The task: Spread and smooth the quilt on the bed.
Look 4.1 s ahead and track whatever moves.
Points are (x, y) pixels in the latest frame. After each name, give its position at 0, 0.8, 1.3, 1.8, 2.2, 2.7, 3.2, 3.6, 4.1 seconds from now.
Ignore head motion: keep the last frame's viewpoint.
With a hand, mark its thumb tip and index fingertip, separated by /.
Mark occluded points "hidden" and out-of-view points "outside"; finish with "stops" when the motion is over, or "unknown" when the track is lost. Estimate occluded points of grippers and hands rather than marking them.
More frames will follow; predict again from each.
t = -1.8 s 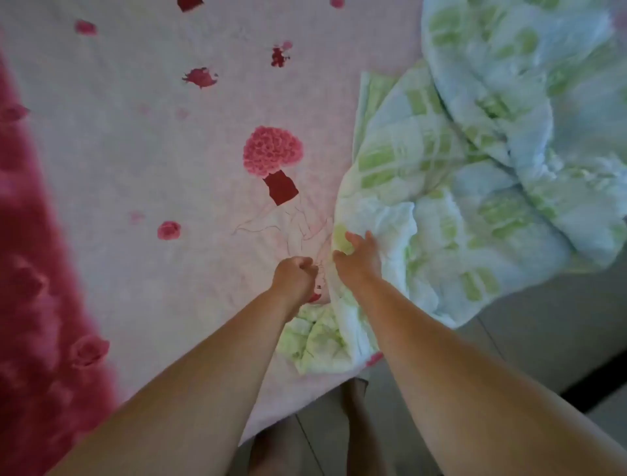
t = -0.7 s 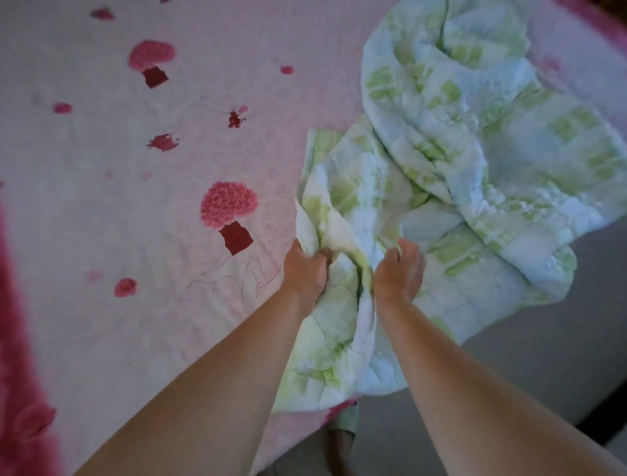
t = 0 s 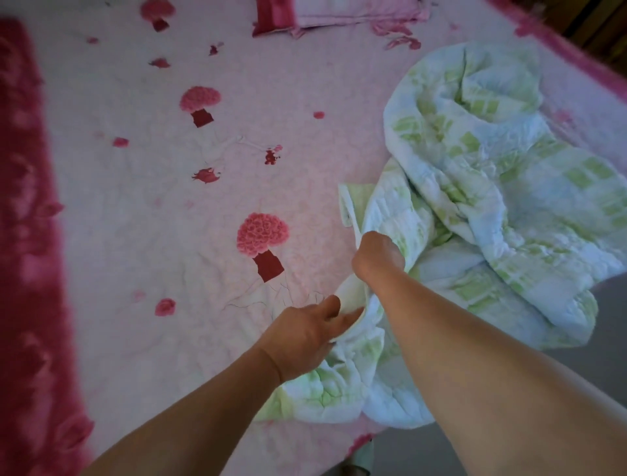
green and white checked quilt: (470, 231) (448, 235) (458, 237) (449, 245) (444, 245) (407, 252) (356, 213) (205, 185) (24, 127)
left hand: (330, 339)/(359, 307) (280, 248)/(291, 234) (340, 336)/(358, 331) (321, 225)/(317, 239) (301, 233)/(319, 223) (302, 289)/(259, 216) (205, 272)/(207, 265) (52, 261)/(51, 255) outside
right hand: (368, 251)/(368, 243) (335, 230)/(347, 211) (363, 257)/(360, 250) (306, 279)/(291, 269) (320, 211)/(302, 265) (336, 184)/(337, 184) (218, 151)/(222, 141) outside/(8, 83) outside

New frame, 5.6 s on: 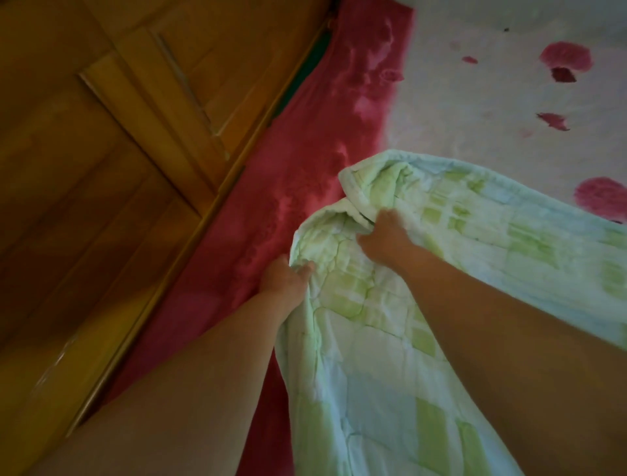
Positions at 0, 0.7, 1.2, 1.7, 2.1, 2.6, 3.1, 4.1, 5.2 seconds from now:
green and white checked quilt: (451, 255) outside outside outside outside outside outside hidden hidden
left hand: (311, 260)/(297, 261) outside outside outside outside outside outside unknown
right hand: (356, 231)/(384, 212) outside outside outside unknown

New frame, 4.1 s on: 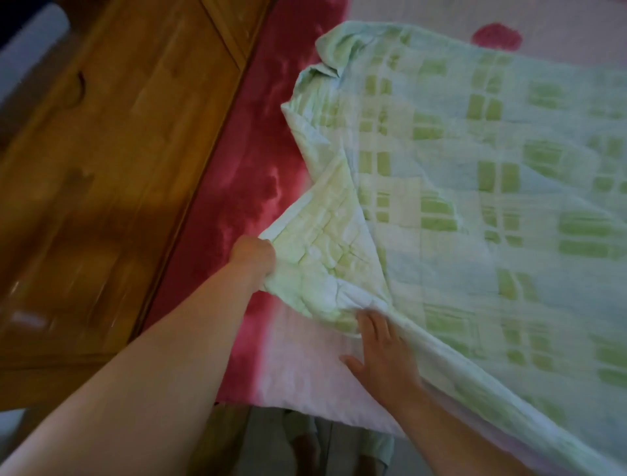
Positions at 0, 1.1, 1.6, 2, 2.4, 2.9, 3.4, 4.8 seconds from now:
green and white checked quilt: (470, 216) (482, 206) (423, 219) (423, 224) (430, 230) (448, 222) (405, 185) (403, 166)
left hand: (264, 243)/(262, 242) (171, 187)/(160, 187) (193, 301)/(181, 300) (213, 324)/(211, 314) (221, 329)/(211, 320) (270, 235)/(241, 220) (310, 123)/(296, 128) (351, 150)/(343, 121)
right hand: (341, 357)/(360, 313) (423, 279)/(414, 265) (422, 341)/(415, 342) (439, 394)/(443, 396) (384, 369)/(381, 345) (397, 252)/(407, 240) (399, 174)/(435, 148) (384, 152)/(394, 140)

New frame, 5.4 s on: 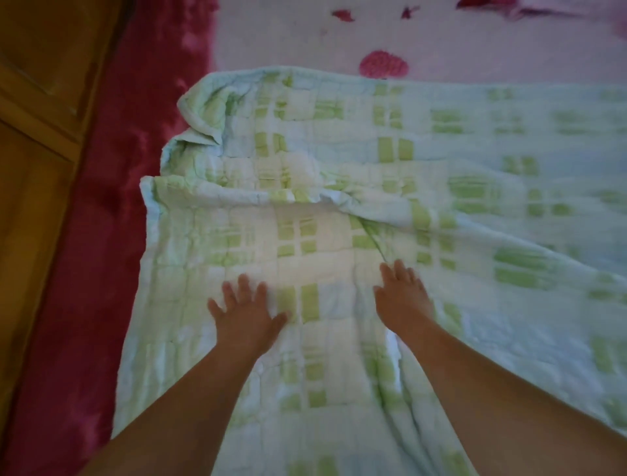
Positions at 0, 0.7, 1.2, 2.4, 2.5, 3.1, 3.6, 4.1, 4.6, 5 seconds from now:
green and white checked quilt: (402, 255) (577, 325) (615, 315) outside outside outside outside (576, 230) (578, 221) (581, 206)
left hand: (285, 309)/(262, 276) outside (592, 454)/(605, 405) outside outside outside (624, 283)/(600, 268) (549, 235)/(554, 180) (544, 195)/(545, 197) (577, 137)/(559, 118)
right hand: (378, 283)/(387, 259) outside/(625, 431) outside outside outside outside outside outside outside outside

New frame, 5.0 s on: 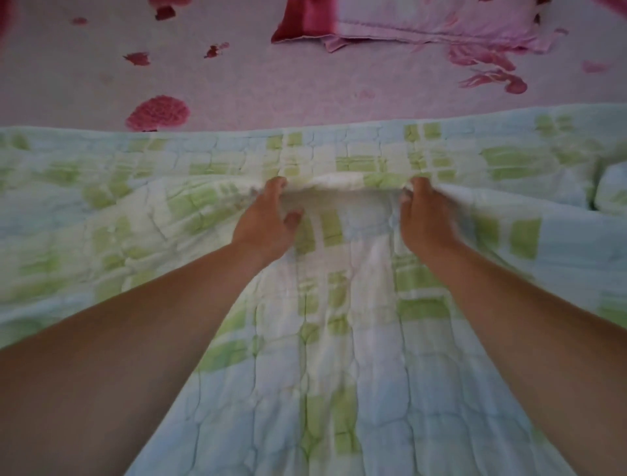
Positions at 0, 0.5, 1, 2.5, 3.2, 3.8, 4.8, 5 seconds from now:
green and white checked quilt: (328, 294) (327, 309) (329, 407) outside outside outside outside outside
left hand: (300, 205)/(284, 179) (338, 307)/(318, 260) outside outside outside outside outside outside
right hand: (403, 194)/(416, 175) (356, 264)/(372, 231) outside outside outside outside outside outside

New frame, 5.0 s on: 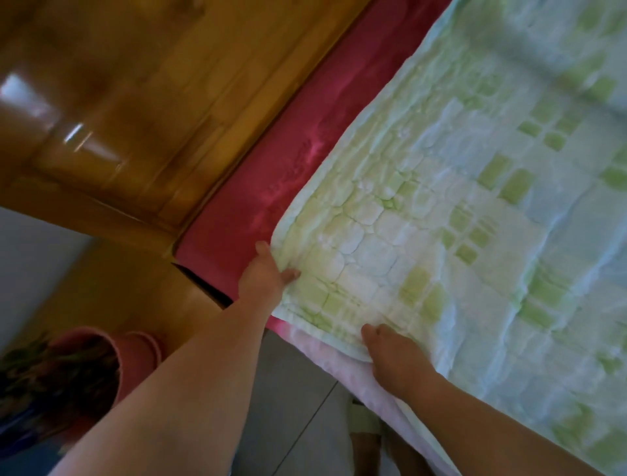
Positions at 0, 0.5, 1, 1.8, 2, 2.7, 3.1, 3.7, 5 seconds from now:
green and white checked quilt: (490, 216) (493, 192) (487, 143) (492, 101) (496, 104) (578, 102) (605, 94) (590, 78) outside
left hand: (298, 269)/(267, 250) (282, 248)/(244, 226) (335, 153)/(312, 146) (378, 93)/(364, 96) (367, 107)/(361, 94) (459, 114)/(465, 72) (465, 88)/(465, 53) (472, 98)/(458, 70) outside
right hand: (366, 351)/(364, 331) (366, 330)/(341, 316) (368, 159)/(378, 147) (401, 65)/(399, 73) (394, 66)/(390, 69) (548, 72)/(583, 67) (597, 58)/outside outside (572, 66)/(615, 20)

